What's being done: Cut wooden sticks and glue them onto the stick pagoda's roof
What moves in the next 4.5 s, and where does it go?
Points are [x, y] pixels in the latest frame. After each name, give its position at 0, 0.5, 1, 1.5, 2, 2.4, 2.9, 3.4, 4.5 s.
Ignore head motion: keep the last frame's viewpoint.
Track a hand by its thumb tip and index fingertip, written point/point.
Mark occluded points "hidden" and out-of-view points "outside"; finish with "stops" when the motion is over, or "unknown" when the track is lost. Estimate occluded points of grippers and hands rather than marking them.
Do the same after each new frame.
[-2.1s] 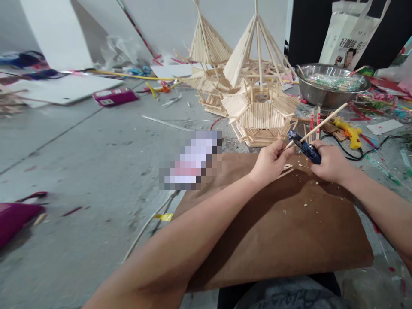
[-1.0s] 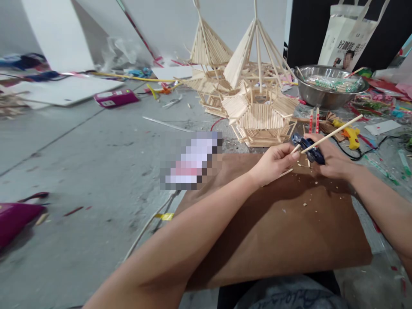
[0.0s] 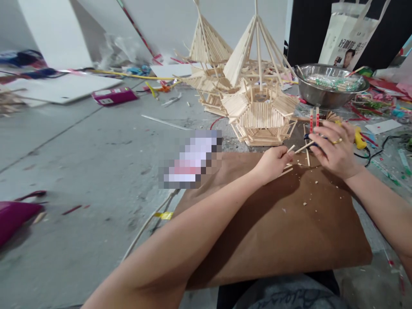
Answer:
short wooden stick: [291, 149] [294, 152] [294, 151] [296, 153] [295, 153] [285, 162] [289, 160] [296, 159] [290, 140]
wooden stick: [305, 147] [301, 153] [301, 153] [302, 154] [303, 155] [291, 162] [294, 164] [293, 173] [298, 178]
short wooden stick: hidden hidden hidden hidden hidden [310, 162] [298, 164] [297, 173] [306, 179]
left hand: [294, 153]/[290, 164] [297, 155]/[291, 167] [296, 155]/[291, 166] [300, 157]/[293, 168] [301, 157]/[295, 168] [298, 155]/[297, 156] [301, 161]/[300, 160] [302, 168]/[300, 173] [291, 145]/[290, 150]
right hand: [314, 149]/[307, 140] [305, 155]/[303, 153] [305, 153]/[305, 154] [305, 157]/[305, 156] [307, 155]/[305, 157] [305, 148]/[304, 149] [300, 155]/[299, 153] [296, 160]/[298, 160] [299, 155]/[297, 153]

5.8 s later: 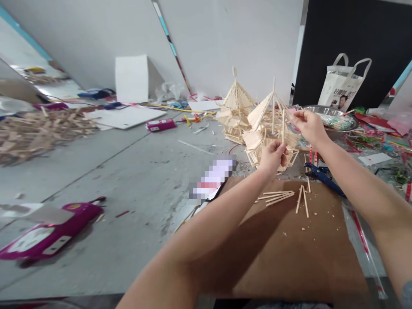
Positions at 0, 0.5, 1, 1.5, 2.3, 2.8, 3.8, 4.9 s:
short wooden stick: [283, 129] [278, 120] [276, 118] stops
left hand: [288, 142]/[285, 149] [284, 130]/[279, 138] [281, 130]/[276, 137] stops
right hand: [291, 118]/[292, 119] [276, 113]/[279, 116] [275, 114]/[281, 113] [273, 116]/[281, 110] [272, 116]/[282, 114] [272, 118]/[282, 114] stops

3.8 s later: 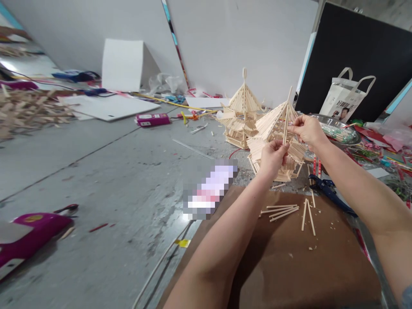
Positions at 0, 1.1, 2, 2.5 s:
short wooden stick: [286, 129] [286, 128] [290, 131] [294, 131]
left hand: [290, 143]/[286, 147] [291, 141]/[286, 147] [295, 147]/[286, 150] [297, 147]/[294, 154]
right hand: [287, 128]/[295, 126] [287, 128]/[295, 126] [348, 171]/[355, 176] unknown

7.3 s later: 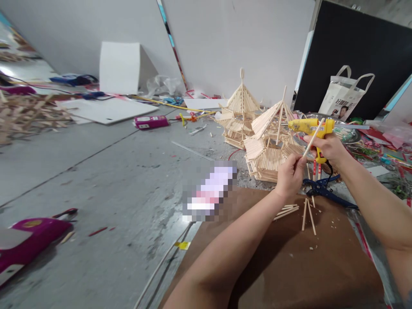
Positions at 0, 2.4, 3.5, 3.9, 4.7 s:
short wooden stick: [313, 139] [280, 128] stops
left hand: [305, 158]/[305, 164] [284, 141]/[280, 151] stops

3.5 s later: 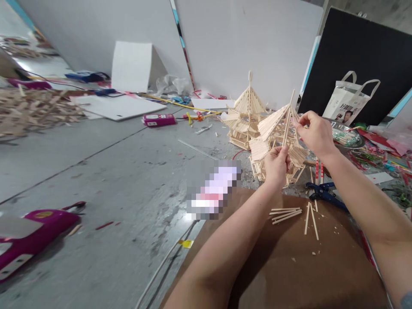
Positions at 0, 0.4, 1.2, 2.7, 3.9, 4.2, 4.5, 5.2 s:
right hand: [294, 123]/[298, 125] [287, 128]/[294, 129] [289, 131]/[292, 130] stops

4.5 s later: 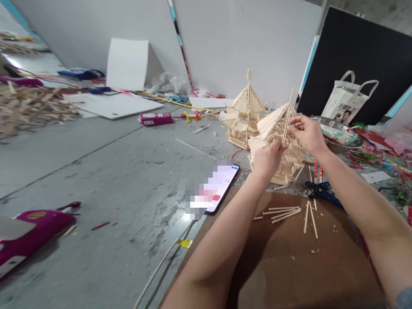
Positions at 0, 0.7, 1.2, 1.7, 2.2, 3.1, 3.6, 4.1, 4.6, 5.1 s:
short wooden stick: [285, 214] [285, 214] [285, 214] [285, 214] [285, 214] [293, 197] [316, 165] [292, 138] [289, 134] [289, 133]
left hand: [285, 147]/[280, 152] [283, 148]/[279, 149] [279, 153]/[278, 153] [303, 150]/[297, 158] [311, 161]/[306, 167] [311, 177]/[309, 180] [307, 171]/[304, 180] [295, 150]/[297, 154] [291, 145]/[292, 152] [291, 144]/[286, 152]
right hand: [287, 128]/[290, 126] [287, 128]/[289, 126] [295, 129]/[295, 125] [314, 185]/[312, 187] [297, 205]/[293, 206] [304, 198]/[303, 200] [321, 159]/[321, 160] [297, 131]/[298, 131] [289, 129]/[295, 125] [285, 129]/[295, 130]

